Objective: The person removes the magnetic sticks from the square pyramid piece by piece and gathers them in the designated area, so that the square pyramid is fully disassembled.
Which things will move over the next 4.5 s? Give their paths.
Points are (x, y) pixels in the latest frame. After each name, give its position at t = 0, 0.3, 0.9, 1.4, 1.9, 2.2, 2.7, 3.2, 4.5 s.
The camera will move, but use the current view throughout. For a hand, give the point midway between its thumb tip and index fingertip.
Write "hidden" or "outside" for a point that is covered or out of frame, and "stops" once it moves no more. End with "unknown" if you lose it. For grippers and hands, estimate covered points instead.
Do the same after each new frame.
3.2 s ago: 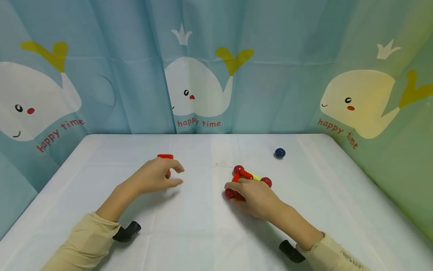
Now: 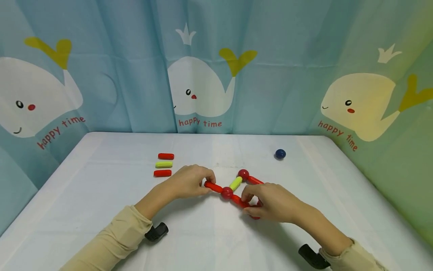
red magnetic stick: (213, 187) (213, 187) (213, 187) (213, 190) (214, 193) (200, 181) (166, 177) (160, 181) (160, 183)
red magnetic ball: (227, 193) (226, 193) (226, 193) (226, 195) (225, 197) (227, 196) (227, 196) (227, 196) (226, 203)
red magnetic ball: (244, 175) (243, 173) (242, 175) (242, 175) (242, 175) (242, 175) (242, 175) (242, 175) (236, 179)
left hand: (220, 190) (219, 189) (220, 191) (220, 194) (219, 196) (204, 184) (171, 181) (166, 184) (209, 195)
right hand: (252, 209) (237, 193) (234, 195) (234, 198) (234, 200) (235, 199) (235, 199) (234, 199) (235, 205)

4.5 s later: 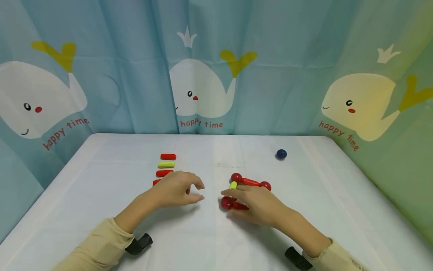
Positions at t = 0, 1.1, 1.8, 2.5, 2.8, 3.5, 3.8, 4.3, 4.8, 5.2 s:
red magnetic stick: (240, 205) (240, 210) (235, 211) (233, 211) (234, 211) (233, 210) (233, 211) (227, 208) (225, 205) (225, 205)
red magnetic stick: (250, 182) (240, 182) (233, 182) (231, 182) (231, 182) (231, 182) (231, 182) (228, 181) stops
red magnetic stick: hidden (254, 194) (247, 193) (245, 194) (245, 194) (245, 194) (245, 194) (240, 196) stops
yellow magnetic stick: (233, 187) (224, 198) hidden hidden hidden hidden hidden hidden hidden hidden
red magnetic ball: hidden (255, 212) (250, 212) (249, 212) (249, 211) (249, 209) (250, 209) (266, 200) (277, 179) (287, 165)
red magnetic ball: (236, 178) (226, 180) (219, 181) (217, 181) (217, 181) (217, 181) (217, 181) (213, 179) stops
red magnetic ball: (265, 186) (254, 183) (248, 183) (245, 183) (245, 183) (245, 183) (245, 183) (241, 182) stops
left hand: (210, 194) (241, 209) (241, 214) (241, 215) (241, 215) (240, 213) (241, 213) (236, 211) stops
right hand: (235, 204) (259, 216) (253, 216) (253, 215) (255, 215) (256, 212) (257, 212) (273, 203) (284, 179) (295, 166)

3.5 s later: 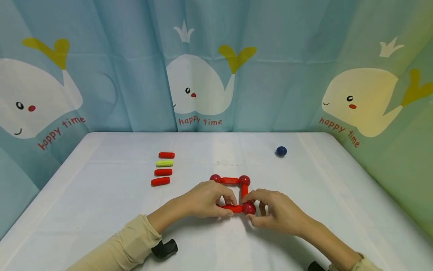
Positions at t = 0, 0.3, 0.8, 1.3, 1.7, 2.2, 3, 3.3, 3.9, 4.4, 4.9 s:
red magnetic stick: (233, 209) (233, 210) (227, 207) (225, 205) (224, 205) (224, 205) (224, 203) (227, 201) (224, 195) (215, 195) (215, 196)
red magnetic stick: (230, 181) (230, 181) (227, 180) (226, 180) (226, 180) (226, 180) (226, 180) (231, 179) (236, 176) stops
red magnetic stick: (244, 192) (244, 192) (240, 195) (239, 196) (239, 196) (239, 196) (239, 196) (244, 195) (251, 189) (253, 185) (254, 182)
red magnetic ball: (249, 209) (250, 209) (267, 199) (278, 178) (288, 163) (294, 157) (289, 158) stops
red magnetic ball: (215, 179) (215, 179) (212, 178) (211, 178) (211, 178) (211, 178) (211, 178) (216, 177) (223, 174) stops
red magnetic ball: (244, 181) (244, 181) (241, 181) (240, 181) (240, 181) (240, 181) (240, 181) (245, 180) (249, 173) stops
left hand: (240, 212) (241, 213) (236, 210) (235, 208) (234, 208) (235, 208) (234, 206) (235, 202) (234, 199) (226, 199) (225, 200)
right hand: (256, 212) (257, 211) (273, 202) (285, 178) (296, 164) (302, 158) (303, 155) (290, 163) (251, 193) (234, 204) (235, 207)

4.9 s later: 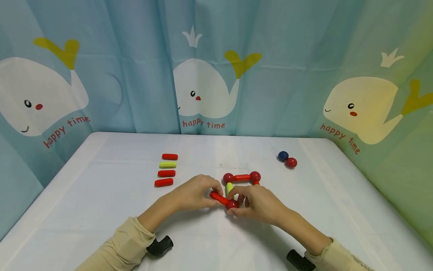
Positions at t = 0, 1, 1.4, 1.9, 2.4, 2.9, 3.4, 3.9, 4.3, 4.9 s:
red magnetic stick: (219, 198) (222, 202) (205, 175) (164, 152) (149, 148) (156, 152) stops
red magnetic stick: (242, 178) (237, 178) (244, 179) (244, 179) (244, 179) (244, 179) (244, 179) (244, 179) (233, 180) (226, 181)
red magnetic stick: (257, 184) (253, 183) (261, 185) (262, 185) (262, 185) (262, 185) (262, 185) (262, 185) (252, 183) (243, 182)
yellow magnetic stick: (230, 189) (230, 193) (239, 196) (239, 196) (238, 196) (238, 196) (238, 196) (237, 197) (234, 199) (231, 203)
red magnetic ball: (232, 205) (237, 209) (248, 211) (248, 210) (248, 211) (247, 211) (247, 211) stops
red magnetic ball: (228, 178) (225, 181) (232, 183) (232, 184) (232, 184) (232, 184) (232, 184) (232, 184) (224, 188) (218, 193)
red magnetic ball: (255, 177) (249, 174) (255, 173) (255, 174) (255, 174) (255, 174) (255, 174) (255, 174) (242, 172) (232, 173)
left hand: (228, 202) (230, 205) (213, 178) (173, 154) (159, 150) (165, 154) (165, 155) (171, 150) (204, 166) (232, 196)
right hand: (238, 209) (244, 212) (254, 214) (254, 214) (254, 215) (254, 215) (253, 215) (254, 215) (253, 215) (252, 219)

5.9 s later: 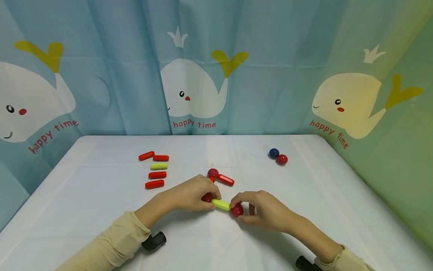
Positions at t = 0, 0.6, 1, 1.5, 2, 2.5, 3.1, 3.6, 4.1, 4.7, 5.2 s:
red magnetic stick: (212, 180) hidden hidden hidden hidden hidden hidden hidden (218, 185) stops
red magnetic stick: (226, 180) (223, 181) (221, 180) (221, 180) (221, 180) (221, 180) (221, 180) (226, 180) (228, 176) (235, 180) (231, 179)
yellow magnetic stick: (221, 205) (221, 206) (218, 204) (217, 205) (218, 204) (218, 204) (218, 202) (218, 198) (212, 196) stops
red magnetic ball: (236, 210) (237, 208) (257, 190) (269, 166) (271, 160) stops
red magnetic ball: (207, 197) (207, 199) (205, 198) (205, 199) (205, 199) (205, 198) (206, 199) (211, 198) (221, 200) (223, 202) (225, 203)
red magnetic ball: (213, 174) (211, 175) (207, 175) (207, 175) (207, 175) (207, 175) (207, 175) (213, 176) (215, 173) (222, 175) (218, 176)
right hand: (244, 214) (244, 210) (264, 191) (276, 166) (278, 161) (279, 161) (273, 168) (251, 188) (232, 203) stops

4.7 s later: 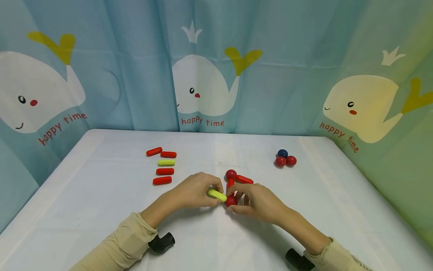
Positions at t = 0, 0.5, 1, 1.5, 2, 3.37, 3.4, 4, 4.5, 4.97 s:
red magnetic stick: (231, 185) (229, 187) (233, 184) (233, 184) (233, 184) (226, 187) (225, 187) (221, 195) (220, 201) (220, 200)
red magnetic stick: (244, 180) (240, 179) (245, 176) (245, 176) (245, 176) (232, 174) (232, 174) (221, 179) (219, 180) (217, 179)
yellow magnetic stick: (217, 195) (220, 197) (217, 184) (169, 156) (150, 157) hidden hidden (150, 164) stops
red magnetic ball: (231, 202) (233, 203) (236, 199) (236, 198) (236, 199) (235, 200) (235, 201) (236, 206) stops
red magnetic ball: (231, 175) (227, 176) (231, 173) (231, 173) (231, 173) (219, 176) (219, 176) (209, 187) (210, 194) (209, 194)
left hand: (228, 201) (232, 202) (228, 187) (181, 158) (161, 158) (183, 163) (185, 164) (225, 195) (230, 202) (228, 201)
right hand: (237, 206) (239, 206) (243, 201) (242, 202) (243, 202) (242, 205) (242, 205) (241, 212) stops

